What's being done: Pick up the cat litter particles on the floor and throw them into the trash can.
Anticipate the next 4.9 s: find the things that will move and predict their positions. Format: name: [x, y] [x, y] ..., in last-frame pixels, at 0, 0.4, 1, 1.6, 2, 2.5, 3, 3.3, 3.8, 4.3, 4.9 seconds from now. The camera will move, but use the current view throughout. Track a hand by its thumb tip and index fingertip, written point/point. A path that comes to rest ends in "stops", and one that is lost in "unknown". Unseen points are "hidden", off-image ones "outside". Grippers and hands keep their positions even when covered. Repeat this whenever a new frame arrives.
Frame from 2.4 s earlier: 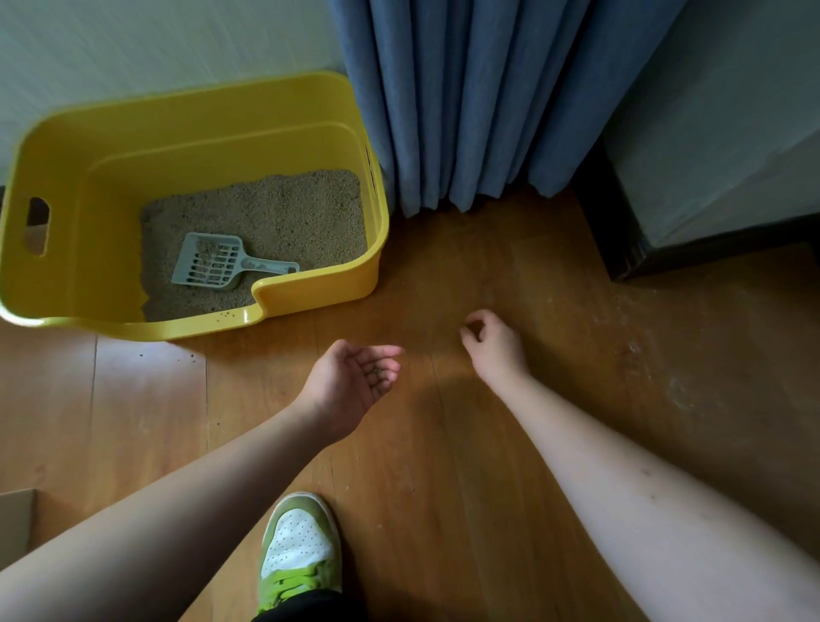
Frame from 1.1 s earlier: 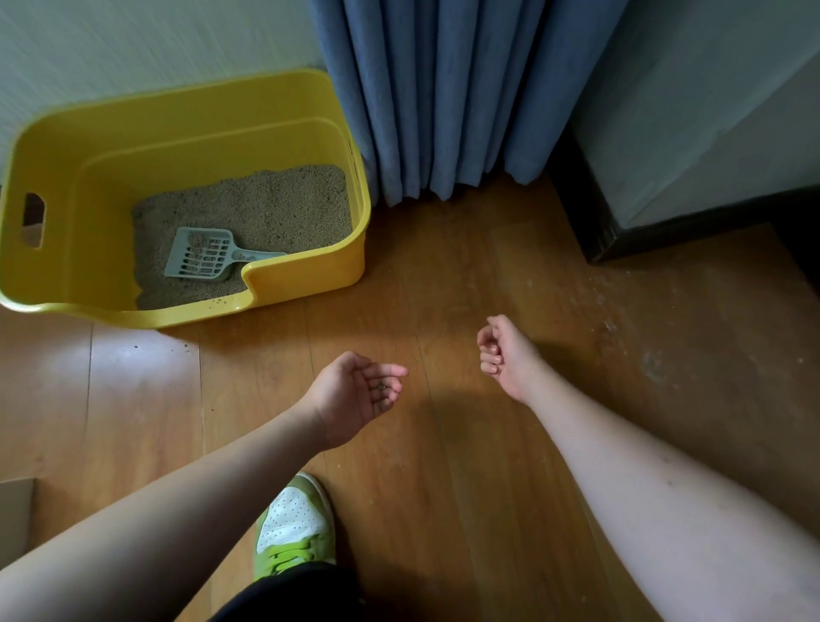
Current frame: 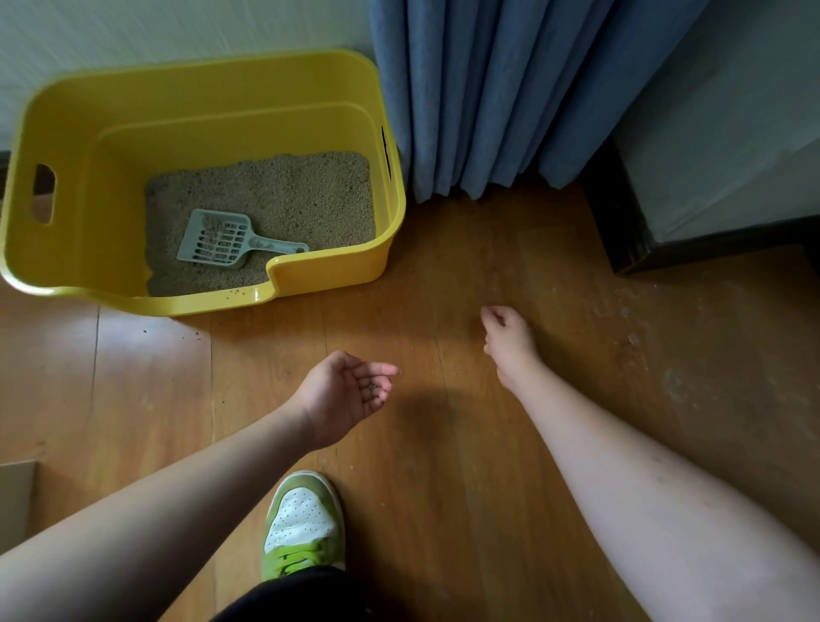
cat litter particles: [373, 390] [391, 388] [380, 389] [373, 393] [371, 387] [340, 395] [337, 394] [348, 392] [333, 390] [298, 403] [277, 409]
left hand: [362, 367]/[401, 377] [380, 367]/[420, 375] [363, 367]/[405, 372] [360, 376]/[399, 383] [361, 370]/[395, 373] [325, 381]/[364, 383] [320, 379]/[360, 381] [335, 378]/[374, 381] [316, 377]/[356, 377] [279, 390]/[320, 388] [260, 398]/[300, 394]
right hand: [484, 310]/[484, 310] [482, 341]/[483, 349] [458, 341]/[467, 335] [427, 341]/[427, 340] [380, 348]/[375, 356] [413, 346]/[416, 337] [419, 328]/[420, 325] [420, 327]/[415, 333] [386, 349]/[383, 352] [368, 327]/[372, 329] [358, 337]/[362, 335]

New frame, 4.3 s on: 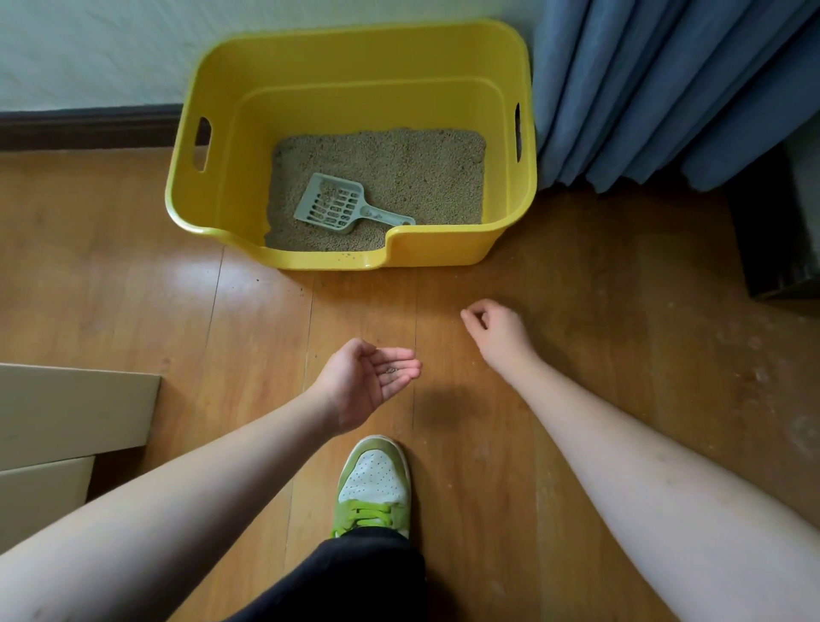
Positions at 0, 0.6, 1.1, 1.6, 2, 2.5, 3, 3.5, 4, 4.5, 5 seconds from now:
cat litter particles: [392, 371] [372, 372] [400, 366] [390, 379] [391, 379] [380, 373] [410, 367] [464, 364] [464, 363] [433, 367] [431, 367]
left hand: [377, 354]/[414, 360] [358, 358]/[395, 362] [386, 351]/[425, 354] [376, 368]/[412, 369] [374, 365]/[411, 367] [364, 360]/[400, 364] [394, 352]/[432, 357] [448, 347]/[486, 356] [451, 345]/[488, 353] [417, 350]/[453, 357] [415, 350]/[452, 357]
right hand: [465, 310]/[466, 312] [452, 318]/[455, 316] [473, 300]/[470, 302] [478, 335]/[471, 344] [460, 330]/[459, 328] [451, 338]/[452, 337] [475, 325]/[474, 322] [533, 359]/[538, 366] [558, 350]/[554, 365] [524, 339]/[531, 327] [541, 322]/[543, 319]

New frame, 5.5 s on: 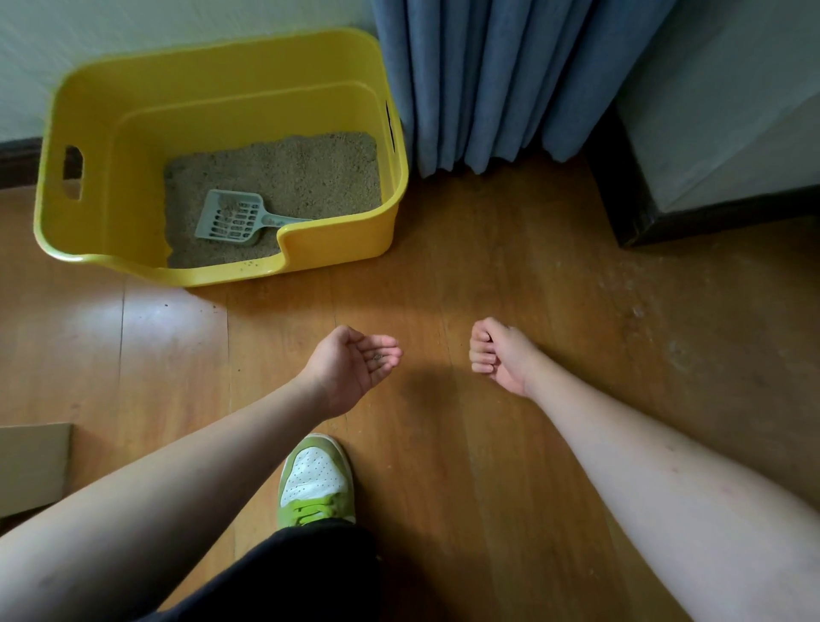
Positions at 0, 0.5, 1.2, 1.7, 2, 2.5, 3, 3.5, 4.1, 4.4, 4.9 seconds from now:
cat litter particles: [378, 358] [367, 364] [378, 360] [393, 347] [398, 320] [438, 212] hidden hidden hidden hidden hidden
left hand: [363, 342]/[397, 346] [354, 348]/[388, 352] [365, 344]/[402, 347] [380, 331]/[412, 332] [380, 306]/[416, 302] [402, 197]/[461, 179] unknown
right hand: [475, 333]/[485, 340] [459, 336]/[464, 338] [436, 318]/[435, 317] [404, 305]/[396, 322] [452, 257]/[420, 257] [561, 196]/[517, 166] unknown

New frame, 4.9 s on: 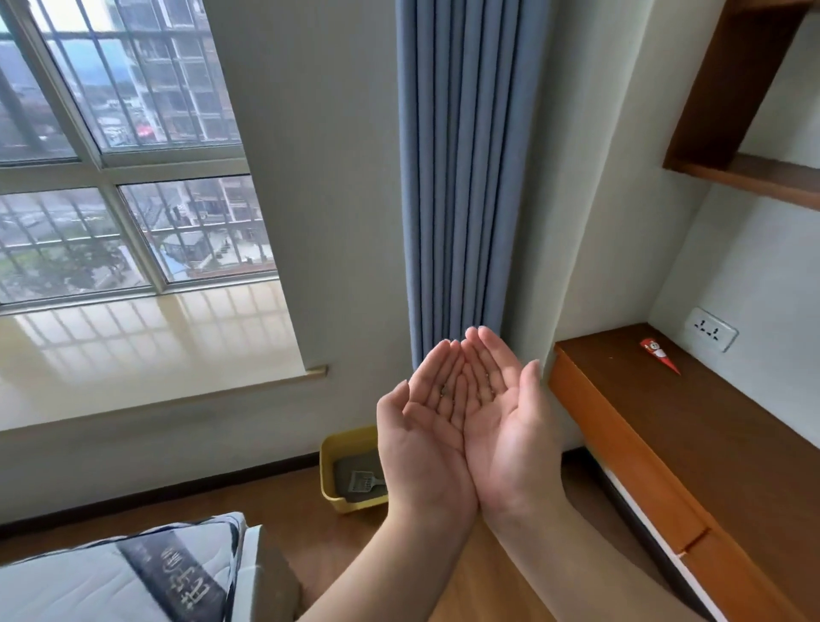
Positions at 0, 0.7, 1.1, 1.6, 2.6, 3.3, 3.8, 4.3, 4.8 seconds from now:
cat litter particles: [445, 390] outside hidden hidden hidden hidden hidden hidden hidden
left hand: [413, 387]/[456, 354] outside unknown
right hand: [533, 361]/[476, 333] outside unknown

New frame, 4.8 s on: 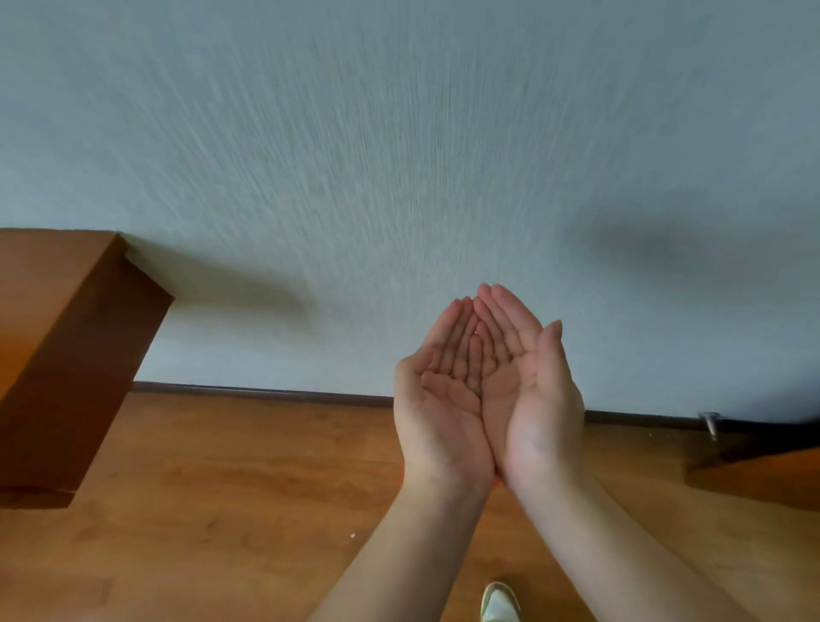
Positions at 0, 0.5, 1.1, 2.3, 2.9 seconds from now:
cat litter particles: [470, 358] [461, 416] [447, 439] hidden hidden
left hand: [433, 352]/[466, 315] [436, 409]/[461, 391] [436, 432]/[447, 419] [437, 430]/[452, 419] [448, 433]/[442, 415]
right hand: [548, 319]/[485, 292] [501, 397]/[469, 380] [478, 424]/[453, 413] [481, 425]/[452, 416] [458, 438]/[461, 418]

